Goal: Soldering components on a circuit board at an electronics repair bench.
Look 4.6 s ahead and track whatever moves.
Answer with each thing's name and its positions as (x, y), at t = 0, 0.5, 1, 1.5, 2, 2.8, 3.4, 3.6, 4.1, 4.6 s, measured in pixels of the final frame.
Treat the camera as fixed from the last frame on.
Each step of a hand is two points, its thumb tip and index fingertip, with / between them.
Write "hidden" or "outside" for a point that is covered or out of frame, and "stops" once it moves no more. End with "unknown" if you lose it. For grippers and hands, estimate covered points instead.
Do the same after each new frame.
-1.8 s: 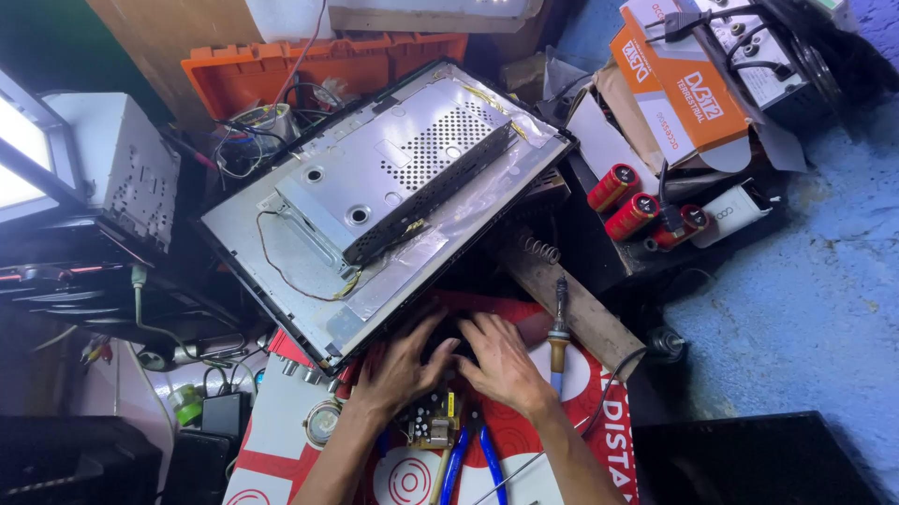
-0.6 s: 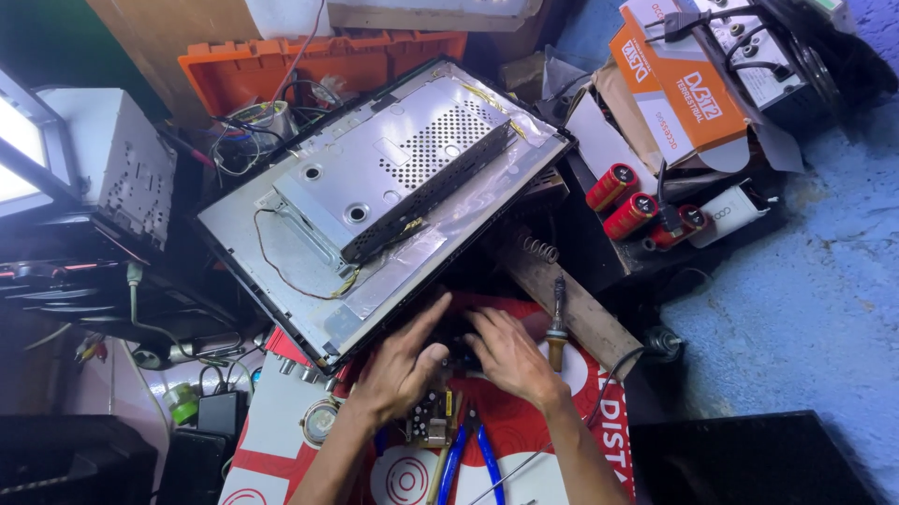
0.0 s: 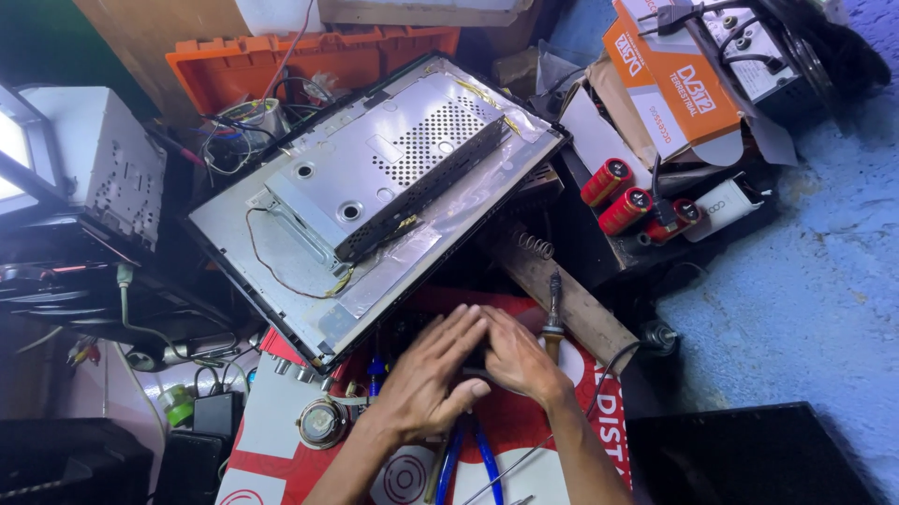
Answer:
silver LCD monitor panel: (379, 205) (379, 205) (379, 205) (379, 205) (379, 205) (379, 205) (387, 204) (386, 203) (430, 182) (430, 174)
left hand: (485, 386)/(487, 319) (489, 385)/(485, 318) (471, 364)/(463, 304) (459, 351)/(446, 294) (470, 366)/(468, 309) (445, 349)/(442, 301) (331, 333)/(345, 307) (343, 318)/(359, 298) (342, 318)/(359, 304) (343, 309)/(363, 305)
right hand: (494, 348)/(472, 307) (490, 345)/(469, 310) (473, 335)/(464, 311) (474, 324)/(468, 303) (484, 320)/(475, 299) (469, 254)/(452, 253) (461, 228)/(490, 231) (460, 228)/(467, 217) (481, 220)/(496, 218) (497, 227)/(500, 221)

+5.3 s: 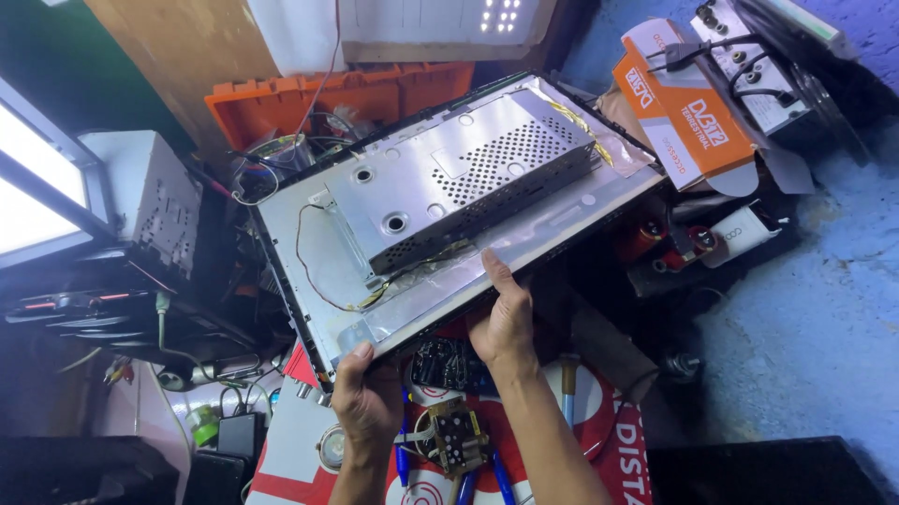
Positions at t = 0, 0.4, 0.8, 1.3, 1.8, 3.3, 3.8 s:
silver LCD monitor panel: (452, 216) (459, 222) (462, 226) (461, 223) (457, 214) (459, 180) (449, 152)
left hand: (366, 347)/(384, 339) (304, 371)/(318, 379) (310, 207)/(320, 199) (281, 173)/(255, 167) (257, 181)/(230, 170) (232, 181)/(258, 165) (278, 182)/(274, 162)
right hand: (488, 252)/(479, 245) (480, 270)/(480, 263) (478, 277)/(498, 249) (473, 277)/(493, 251) (471, 265)/(491, 239) (471, 229)/(489, 210) (462, 197)/(474, 176)

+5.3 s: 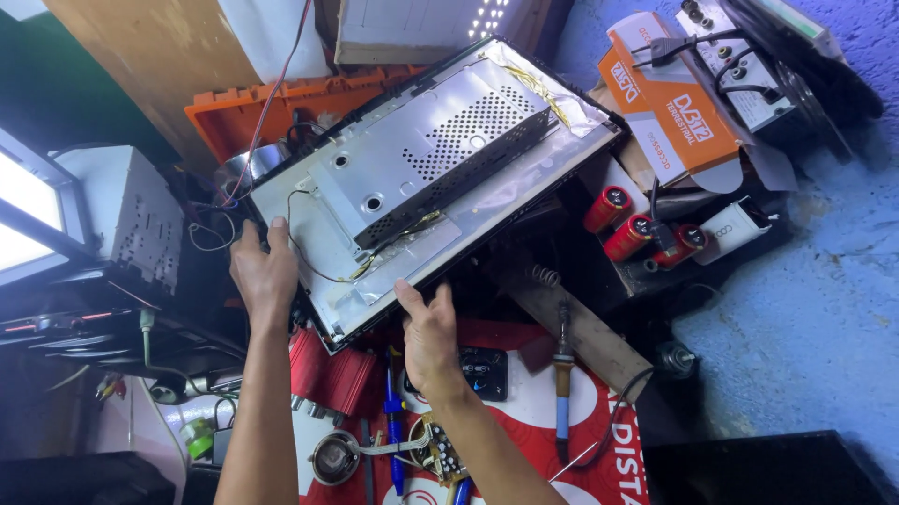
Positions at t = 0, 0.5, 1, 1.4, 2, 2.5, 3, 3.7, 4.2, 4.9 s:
soldering iron: (563, 379) (563, 379) (563, 379) (563, 379) (563, 379) (563, 379) (563, 378) (577, 415) (509, 415) (491, 419)
left hand: (275, 221)/(247, 222) (266, 257)/(253, 239) (437, 396)/(439, 369) (396, 424)/(398, 358) (470, 457)/(458, 370) (489, 469)/(472, 375) (442, 418)/(432, 366) (468, 427)/(452, 432) (537, 484)/(527, 422) outside/(510, 419)
right hand: (388, 277)/(425, 258) (411, 326)/(429, 292) (496, 380)/(470, 359) (501, 401)/(462, 361) (547, 393)/(497, 353) (573, 399)/(520, 363) (545, 404)/(576, 409) (573, 447)/(590, 446) (527, 436)/(532, 422) (552, 440)/(533, 407)

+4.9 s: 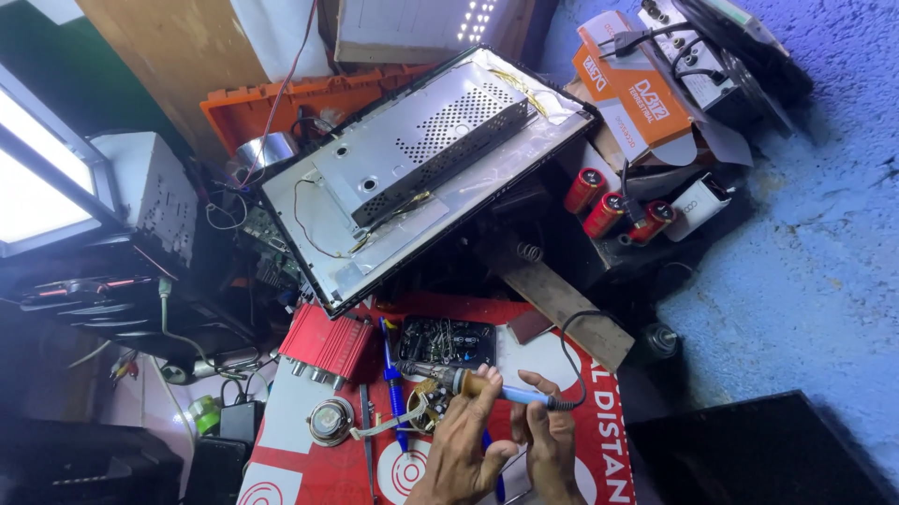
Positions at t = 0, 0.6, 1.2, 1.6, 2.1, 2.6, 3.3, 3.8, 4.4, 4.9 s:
soldering iron: (480, 386) (534, 332) (527, 327) (526, 330) (525, 337) (534, 335) (541, 348) (557, 364) (554, 358) (537, 336)
left hand: (511, 450)/(496, 377) (404, 338)/(411, 324) (410, 330)/(422, 317) (408, 332)/(419, 321) (416, 348)/(429, 333) (406, 346)/(417, 318) (403, 352)/(415, 323) (394, 355)/(415, 340) (406, 351)/(420, 345) (404, 350)/(420, 343)
right hand: (536, 400)/(520, 376) (580, 354)/(564, 346) (580, 337)/(548, 328) (553, 336)/(544, 327) (554, 340)/(535, 329) (551, 338)/(544, 329) (571, 342)/(552, 343) (589, 346)/(562, 355) (585, 335)/(560, 349) (564, 308)/(542, 324)

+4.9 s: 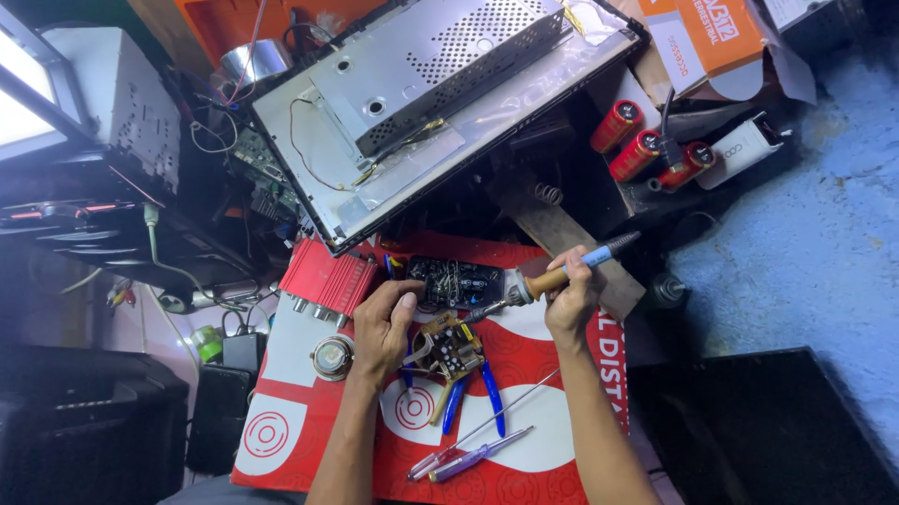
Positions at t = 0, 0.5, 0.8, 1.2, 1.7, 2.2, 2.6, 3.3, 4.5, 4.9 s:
soldering iron: (546, 281) (556, 286) (557, 286) (554, 292) (571, 280) (567, 284) (565, 280) (572, 275) (576, 296) (565, 288)
left hand: (409, 290)/(425, 284) (407, 290)/(425, 284) (405, 291)/(424, 283) (408, 292)/(427, 283) (404, 284)/(425, 278) (405, 284)/(427, 279) (402, 277)/(425, 280) (412, 275)/(427, 277) (414, 304)/(426, 290) (423, 307)/(431, 308)
right hand: (577, 253)/(551, 268) (590, 261)/(562, 275) (592, 260)/(563, 274) (590, 268)/(559, 280) (608, 252)/(577, 269) (601, 258)/(571, 273) (601, 259)/(572, 268) (608, 256)/(576, 267) (610, 281)/(577, 284) (589, 278)/(569, 280)

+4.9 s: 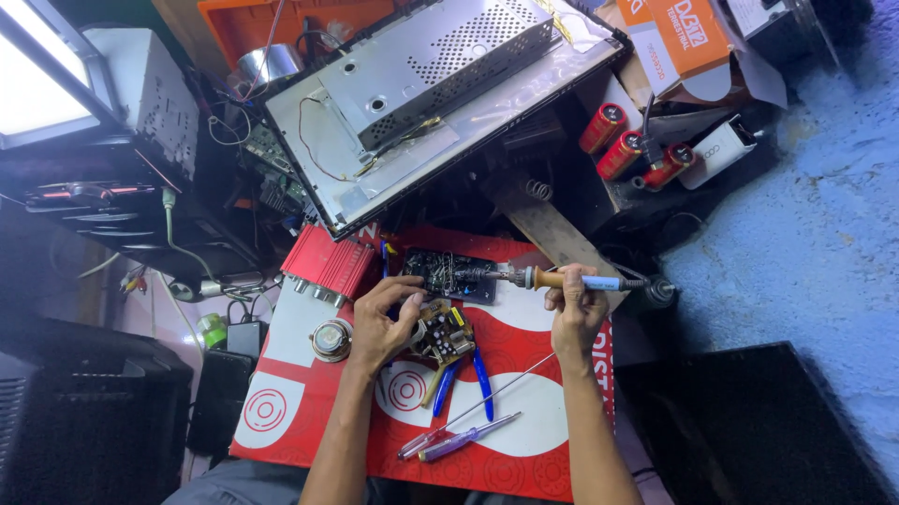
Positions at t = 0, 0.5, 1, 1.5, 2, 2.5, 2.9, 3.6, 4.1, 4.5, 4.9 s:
small brown circuit board: (444, 335) (444, 335) (444, 335) (444, 335) (444, 335) (441, 335) (439, 328) (429, 302) stops
blue-handled cutting pliers: (462, 370) (462, 370) (462, 370) (462, 370) (462, 370) (462, 370) (462, 370) (462, 370) (467, 366) (483, 375) (478, 378)
short wooden stick: (431, 386) (431, 386) (431, 386) (431, 386) (431, 386) (431, 386) (431, 386) (431, 386) (450, 343) (478, 348) (467, 361)
left hand: (419, 292)/(426, 294) (425, 294)/(424, 313) (431, 289)/(423, 263) (434, 291)/(423, 266) (422, 290)/(423, 287) (453, 334)/(433, 304) (464, 353)/(436, 297) (456, 315)/(413, 270) (475, 355)/(461, 357) (486, 354)/(483, 344) (419, 288)/(411, 277)
right hand: (576, 269)/(558, 272) (582, 271)/(558, 268) (577, 270)/(553, 266) (581, 270)/(554, 267) (591, 272)/(562, 271) (592, 274)/(562, 276) (588, 272)/(558, 275) (594, 272)/(564, 271) (594, 272)/(559, 275) (593, 272)/(558, 274) (581, 267)/(556, 263)

